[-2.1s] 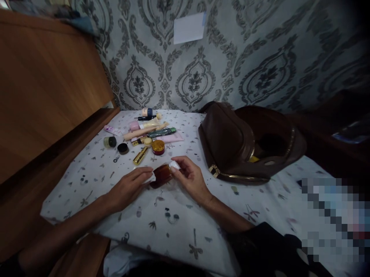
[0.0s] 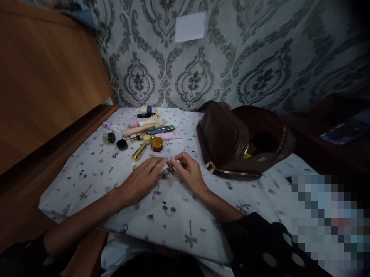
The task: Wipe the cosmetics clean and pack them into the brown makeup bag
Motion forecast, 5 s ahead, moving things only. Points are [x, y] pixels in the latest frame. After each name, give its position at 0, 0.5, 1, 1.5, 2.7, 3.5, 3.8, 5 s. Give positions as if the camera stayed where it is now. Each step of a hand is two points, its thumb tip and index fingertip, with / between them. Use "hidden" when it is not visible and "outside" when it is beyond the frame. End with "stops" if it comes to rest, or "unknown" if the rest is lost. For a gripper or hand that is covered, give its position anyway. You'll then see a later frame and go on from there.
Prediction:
amber bottle with white cap: [169, 166] [164, 168] [314, 145] [310, 125] [294, 129] [285, 135] [283, 133] [278, 138]
white wipe: [164, 167] [151, 165] [221, 154] hidden hidden hidden hidden hidden
left hand: [161, 174]/[169, 160] [158, 169]/[160, 156] [237, 157]/[234, 148] [226, 175]/[261, 170] [235, 180]/[259, 176] [241, 178]/[265, 173] [238, 176]/[263, 174] [242, 169]/[272, 166]
right hand: [172, 159]/[176, 164] [171, 166]/[169, 158] outside/[347, 134] [336, 119]/[324, 115] [307, 123]/[294, 125] [301, 138]/[291, 143] [289, 137]/[291, 143] [285, 140]/[274, 136]

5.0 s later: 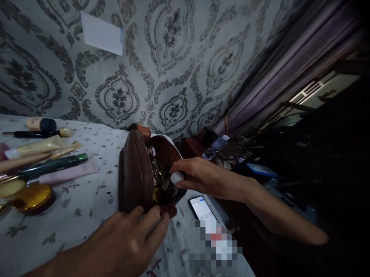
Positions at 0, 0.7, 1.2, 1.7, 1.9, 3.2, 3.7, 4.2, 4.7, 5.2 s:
amber bottle with white cap: [171, 182] [172, 162] [163, 166] [160, 179] [159, 180] [155, 185] [153, 185] [154, 185] [152, 186] [150, 187]
left hand: [141, 231]/[167, 216] [138, 229]/[163, 219] [126, 228]/[159, 220] [126, 238]/[153, 224] [125, 240]/[152, 225] unknown
right hand: [175, 186]/[169, 178] [177, 159]/[172, 154] [165, 161]/[159, 155] [155, 180]/[158, 175] [156, 181]/[157, 176] [159, 185]/[153, 188] [156, 186]/[154, 189] [156, 187]/[155, 188] [153, 187]/[150, 186] [156, 188]/[149, 190]

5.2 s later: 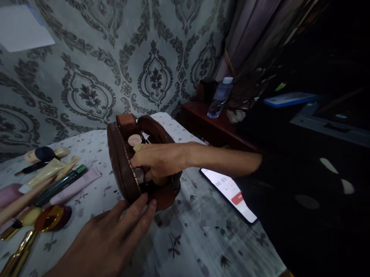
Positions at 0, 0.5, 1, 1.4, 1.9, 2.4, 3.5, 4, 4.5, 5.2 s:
right hand: [146, 176]/[139, 181] [142, 177]/[134, 178] [140, 177]/[141, 173] [144, 175]/[138, 176] [145, 178]/[142, 174] [154, 170]/[154, 171] [182, 191]/[185, 210] [206, 215]/[205, 239] [182, 208]/[158, 203] outside

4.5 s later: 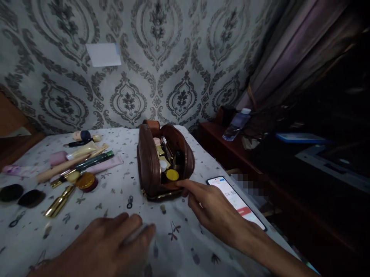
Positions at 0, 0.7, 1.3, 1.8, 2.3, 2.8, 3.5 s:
white wipe: hidden hidden hidden hidden hidden [65, 202] [58, 229]
gold cosmetic tube: [60, 201] [64, 198] [67, 195] [52, 194] [62, 213] [74, 213] [74, 222]
right hand: [190, 195]/[172, 187] [111, 224]/[101, 229] [82, 190]/[93, 171] [57, 204]/[59, 205] [42, 232]/[61, 223] [66, 228]/[72, 217] [71, 235]/[68, 224]

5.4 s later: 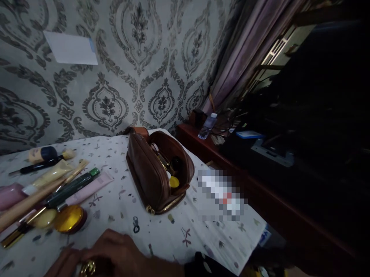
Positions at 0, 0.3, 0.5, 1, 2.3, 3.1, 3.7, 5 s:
white wipe: hidden [76, 276] [78, 267] [89, 244] [137, 232] [145, 255] [133, 257] [116, 262]
gold cosmetic tube: [90, 269] [95, 264] [96, 252] [103, 226] [161, 225] [150, 238] [134, 239] [128, 255]
right hand: outside/[75, 262] outside/[78, 249] outside/[82, 237] [103, 231]/[103, 211] [158, 229]/[156, 226] [149, 255]/[148, 233] [136, 276]/[127, 252] [132, 272]/[134, 256]

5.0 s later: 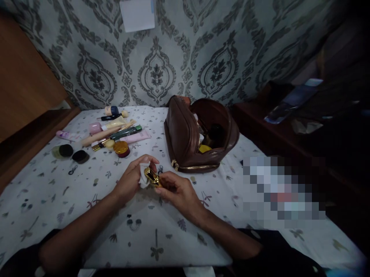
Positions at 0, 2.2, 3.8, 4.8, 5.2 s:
amber bottle with white cap: [201, 139] [201, 139] [234, 125] [230, 123] [223, 124]
white wipe: [144, 175] [159, 190] hidden hidden hidden
gold cosmetic tube: [153, 177] [204, 119] hidden hidden hidden
left hand: [153, 156]/[158, 164] [169, 190]/[167, 187] unknown
right hand: [153, 188]/[157, 183] [204, 116]/[201, 113] [236, 117]/[233, 118] [229, 120]/[225, 121] [222, 123]/[217, 123]

